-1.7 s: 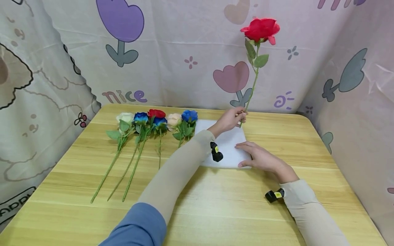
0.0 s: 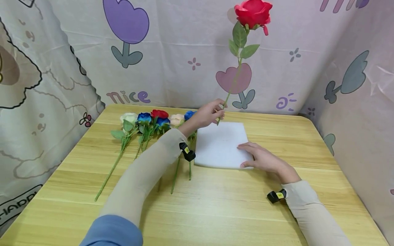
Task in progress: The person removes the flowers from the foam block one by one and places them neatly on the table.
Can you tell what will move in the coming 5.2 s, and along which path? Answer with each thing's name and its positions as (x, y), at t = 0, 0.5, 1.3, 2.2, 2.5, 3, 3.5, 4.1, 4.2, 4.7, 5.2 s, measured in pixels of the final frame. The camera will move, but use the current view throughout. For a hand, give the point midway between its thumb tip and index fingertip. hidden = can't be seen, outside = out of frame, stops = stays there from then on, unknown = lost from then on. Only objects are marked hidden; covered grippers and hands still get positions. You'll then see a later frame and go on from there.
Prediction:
red rose with long leafy stem: (239, 61) (226, 58) (198, 61) (164, 70) (153, 77) (138, 87) (118, 101) (108, 118) (107, 121) (103, 138) (104, 146)
left hand: (223, 110) (210, 109) (184, 110) (150, 120) (139, 125) (121, 132) (104, 143) (92, 157) (91, 160) (86, 172) (85, 175)

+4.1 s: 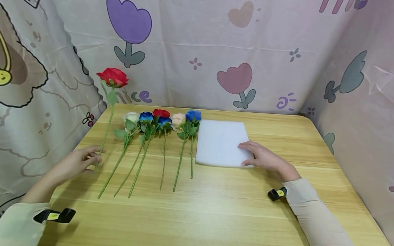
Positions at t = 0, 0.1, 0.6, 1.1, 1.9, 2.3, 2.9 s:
red rose with long leafy stem: (111, 118) (110, 120) (106, 137) (107, 144) (112, 149) stops
left hand: (96, 155) (94, 158) (90, 170) (88, 173) (91, 175) (91, 174) (93, 168)

